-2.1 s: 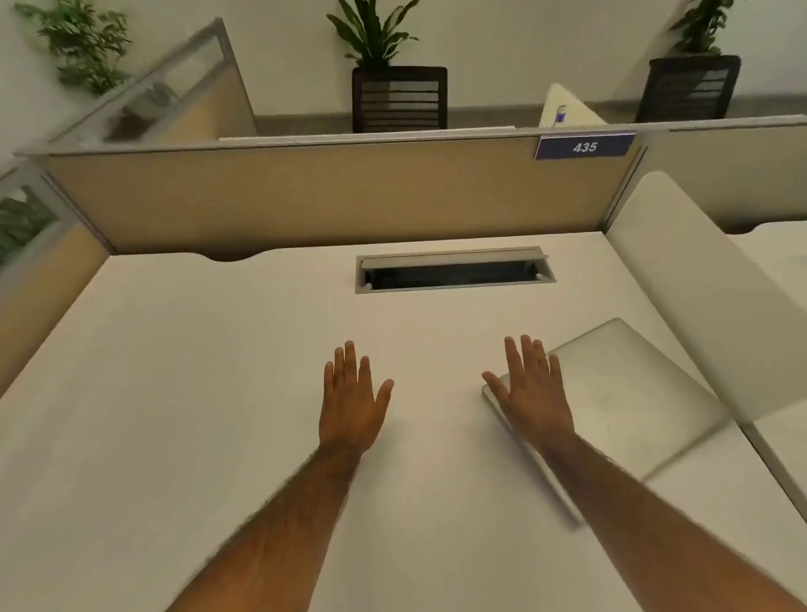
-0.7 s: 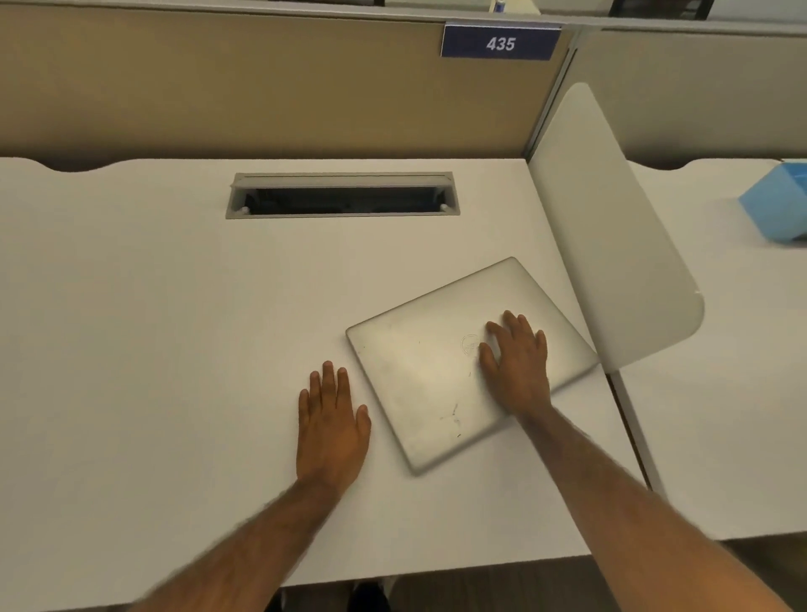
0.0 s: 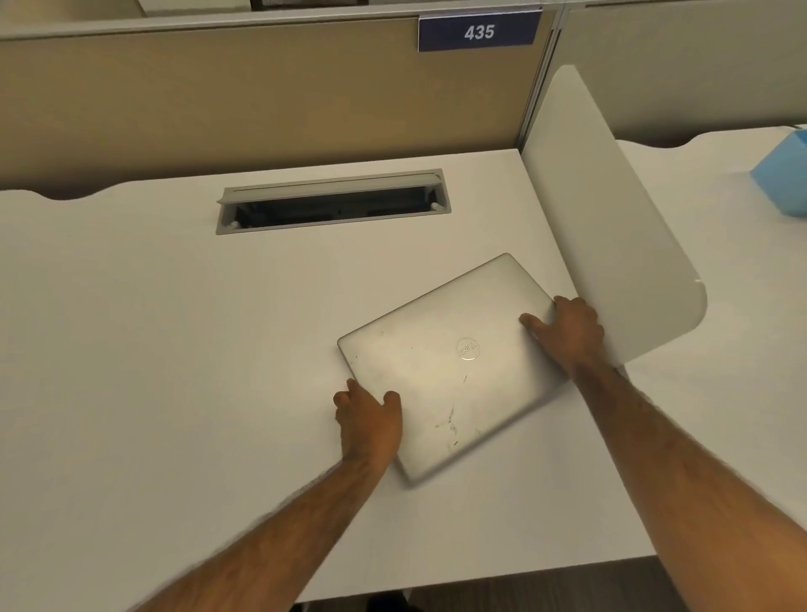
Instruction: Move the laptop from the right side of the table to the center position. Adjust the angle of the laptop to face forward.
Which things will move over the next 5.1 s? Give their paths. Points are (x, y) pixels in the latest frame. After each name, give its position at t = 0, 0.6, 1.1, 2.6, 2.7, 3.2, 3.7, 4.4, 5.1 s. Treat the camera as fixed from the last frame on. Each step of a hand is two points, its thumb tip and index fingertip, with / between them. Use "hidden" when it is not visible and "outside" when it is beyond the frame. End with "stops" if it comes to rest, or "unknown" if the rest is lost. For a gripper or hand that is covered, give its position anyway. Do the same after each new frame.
silver Dell laptop: (467, 351) (465, 350) (447, 349) (192, 329) (190, 330) (192, 332) (189, 332) (194, 333) (183, 335)
left hand: (384, 396)/(356, 386) (384, 393)/(354, 371) (360, 392)/(336, 366) (101, 350)/(87, 334) (101, 349)/(86, 334) (102, 350)/(89, 343) (96, 355)/(83, 355) (100, 346)/(86, 337) (85, 387)/(64, 382)
right hand: (524, 317)/(555, 315) (524, 323)/(547, 311) (512, 325)/(533, 314) (260, 308)/(295, 301) (256, 311)/(292, 305) (255, 315)/(288, 312) (253, 321)/(280, 322) (258, 318)/(289, 301) (246, 288)/(262, 274)

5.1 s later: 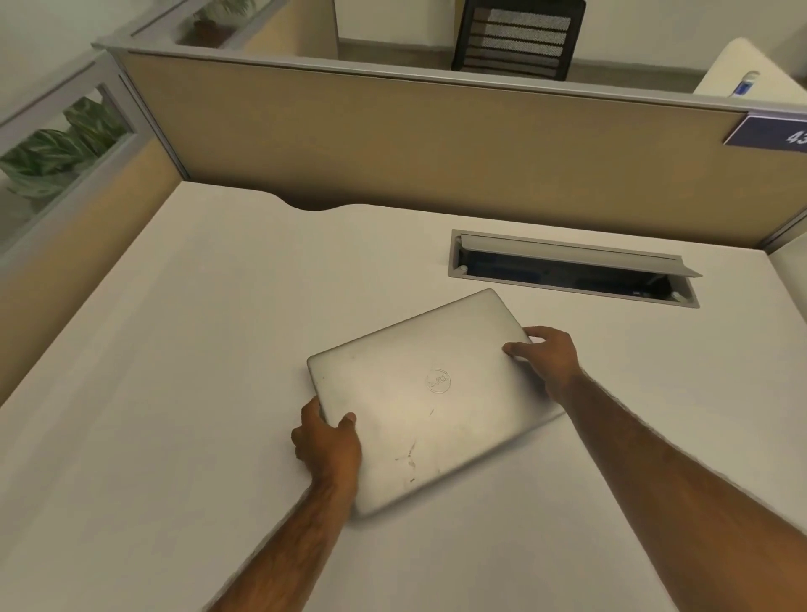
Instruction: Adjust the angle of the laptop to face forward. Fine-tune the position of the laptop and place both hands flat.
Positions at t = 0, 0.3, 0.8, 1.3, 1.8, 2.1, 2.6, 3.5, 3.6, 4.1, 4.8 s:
silver Dell laptop: (438, 382) (427, 385) (421, 390) (422, 384) (421, 383) (420, 382) (422, 381) (430, 377) (435, 376) (449, 376) (452, 377)
left hand: (349, 416)/(322, 402) (351, 444)/(322, 436) (361, 480)/(333, 469) (371, 481)/(345, 472) (375, 473)/(347, 474) (344, 438)/(289, 422) (378, 343)/(362, 339) (384, 347)/(365, 336) (385, 353)/(364, 341) (398, 389)/(372, 384) (430, 416)/(404, 428)
right hand: (505, 349)/(517, 336) (481, 330)/(493, 317) (458, 323)/(467, 308) (448, 317)/(455, 300) (445, 319)/(455, 297) (473, 352)/(496, 328) (459, 395)/(493, 395) (466, 376)/(500, 371) (469, 369)/(499, 366) (473, 346)/(500, 328) (454, 333)/(467, 310)

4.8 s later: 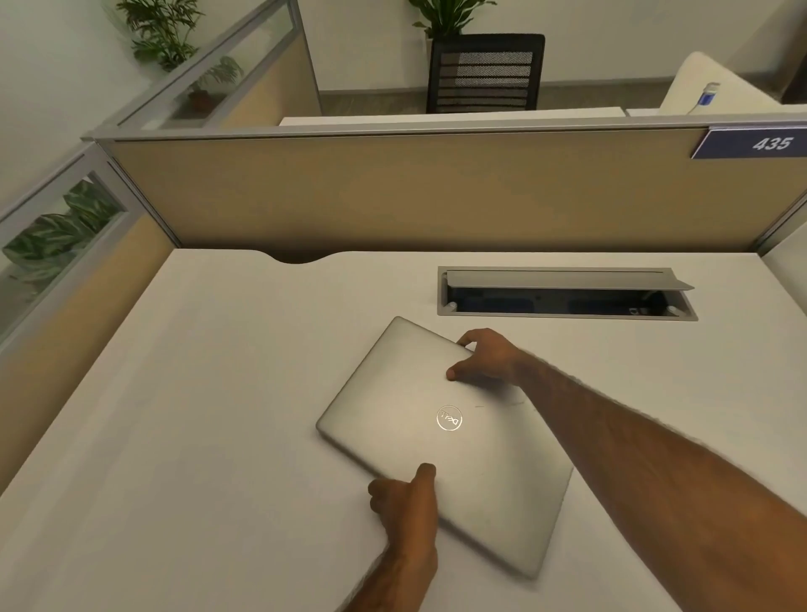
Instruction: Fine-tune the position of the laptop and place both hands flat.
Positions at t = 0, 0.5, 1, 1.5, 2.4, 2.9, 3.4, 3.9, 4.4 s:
silver Dell laptop: (449, 423) (453, 414) (452, 418) (453, 416) (452, 415) (458, 404) stops
left hand: (429, 469)/(403, 485) (438, 468)/(424, 491) (438, 484)/(419, 494) (360, 411)/(349, 420) (368, 382)/(358, 371) (366, 398)/(354, 384) (375, 400)/(355, 388) (376, 403)/(355, 388) (375, 420)/(351, 397)
right hand: (446, 376)/(458, 349) (440, 369)/(448, 346) (461, 356)/(466, 348) (545, 452)/(578, 446) (530, 453)/(566, 452) (537, 417)/(565, 405) (542, 419)/(560, 407) stops

